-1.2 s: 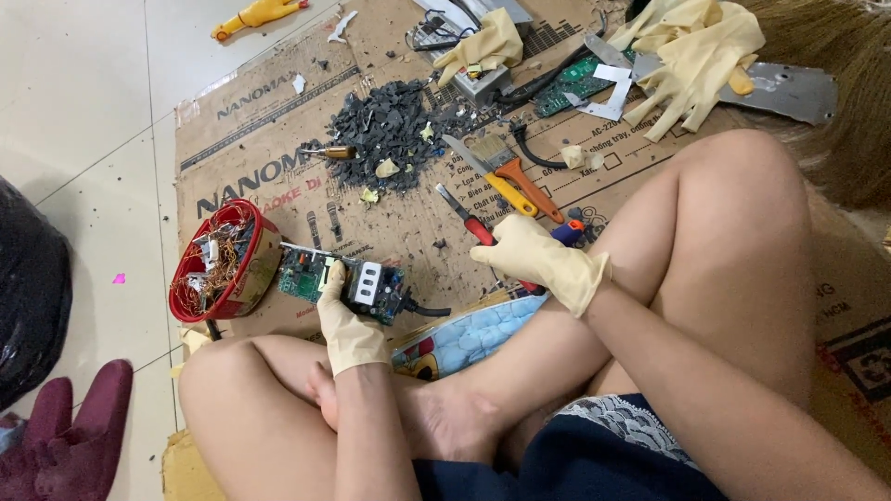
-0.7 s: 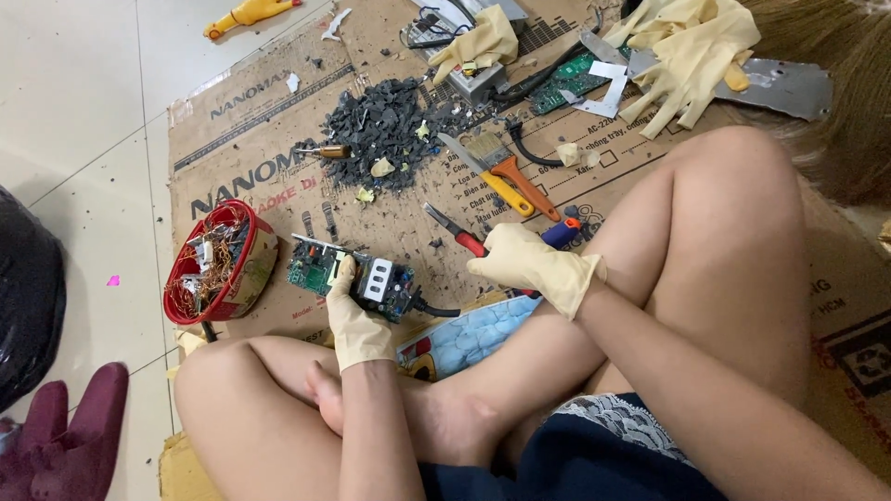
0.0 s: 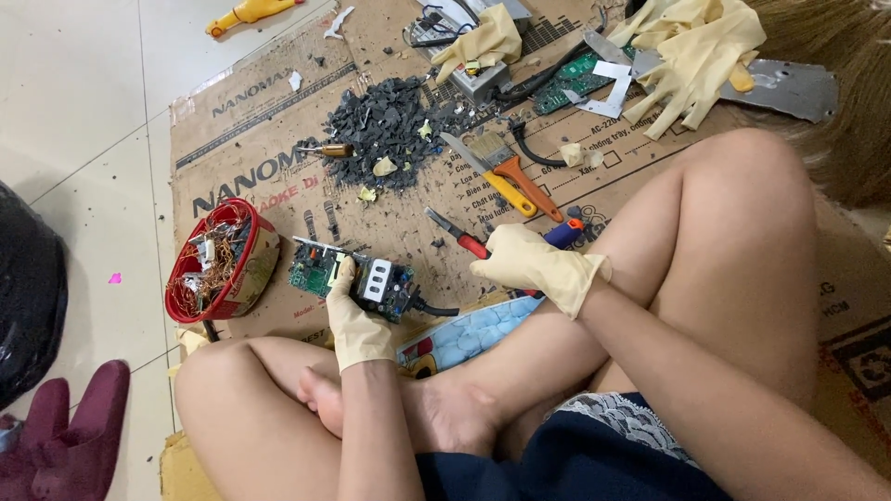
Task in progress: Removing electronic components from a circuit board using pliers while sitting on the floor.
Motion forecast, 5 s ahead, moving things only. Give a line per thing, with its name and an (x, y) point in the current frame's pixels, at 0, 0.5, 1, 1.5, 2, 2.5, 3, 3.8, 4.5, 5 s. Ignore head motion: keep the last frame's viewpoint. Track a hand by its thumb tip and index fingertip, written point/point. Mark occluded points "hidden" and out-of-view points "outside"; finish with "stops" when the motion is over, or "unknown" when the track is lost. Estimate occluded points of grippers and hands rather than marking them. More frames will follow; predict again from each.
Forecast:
green circuit board with metal heatsink and black cable: (354, 278) (353, 278) (355, 279) (356, 281) (335, 267) (312, 278) (305, 274) (301, 243) (322, 241) (329, 253)
red-handled pliers: (466, 241) (465, 244) (465, 244) (464, 245) (454, 241) (450, 261) (448, 276) (448, 268) (477, 249) (480, 234)
left hand: (344, 261)/(351, 269) (344, 258)/(351, 267) (349, 259)/(355, 265) (345, 255)/(358, 266) (326, 251)/(334, 256) (311, 264)/(316, 269) (318, 259)/(296, 279) (305, 230)/(291, 241) (326, 224)/(322, 237) (335, 237)/(323, 254)
right hand: (474, 266)/(497, 276) (475, 272)/(496, 276) (473, 269)/(496, 276) (475, 270)/(493, 276) (471, 264)/(471, 251) (469, 285)/(467, 254) (475, 295)/(465, 264) (461, 299)/(482, 304) (494, 275)/(500, 256) (495, 266)/(508, 256)

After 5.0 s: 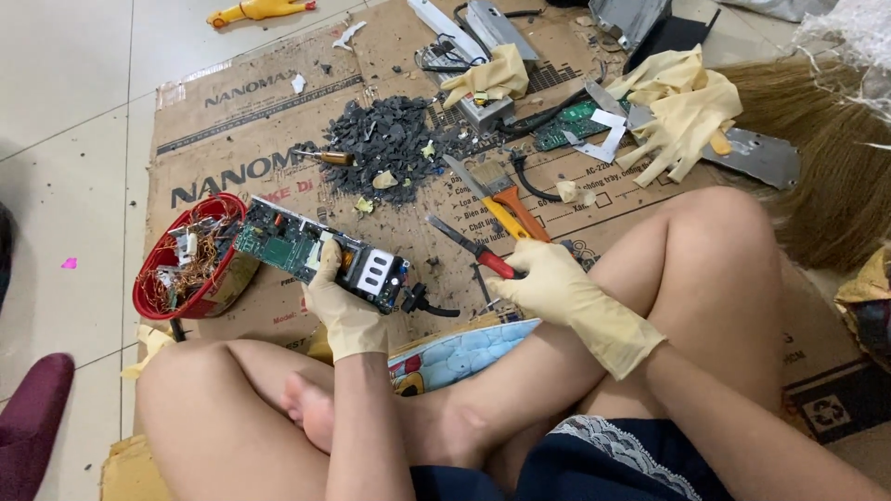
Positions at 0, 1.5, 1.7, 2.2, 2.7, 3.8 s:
green circuit board with metal heatsink and black cable: (322, 255) (313, 242) (316, 243) (315, 230) (313, 240) (338, 267)
red-handled pliers: (482, 255) (465, 268) (461, 275) (467, 285) (466, 284) (445, 211)
left hand: (332, 240)/(313, 255) (336, 231)/(300, 255) (345, 235)/(304, 248) (348, 225)/(319, 238) (341, 226)/(319, 239) (340, 249)/(337, 257)
right hand: (494, 288)/(505, 280) (465, 291)/(495, 285) (471, 298)/(505, 294) (482, 320)/(492, 259) (506, 307)/(498, 287) (473, 231)/(461, 225)

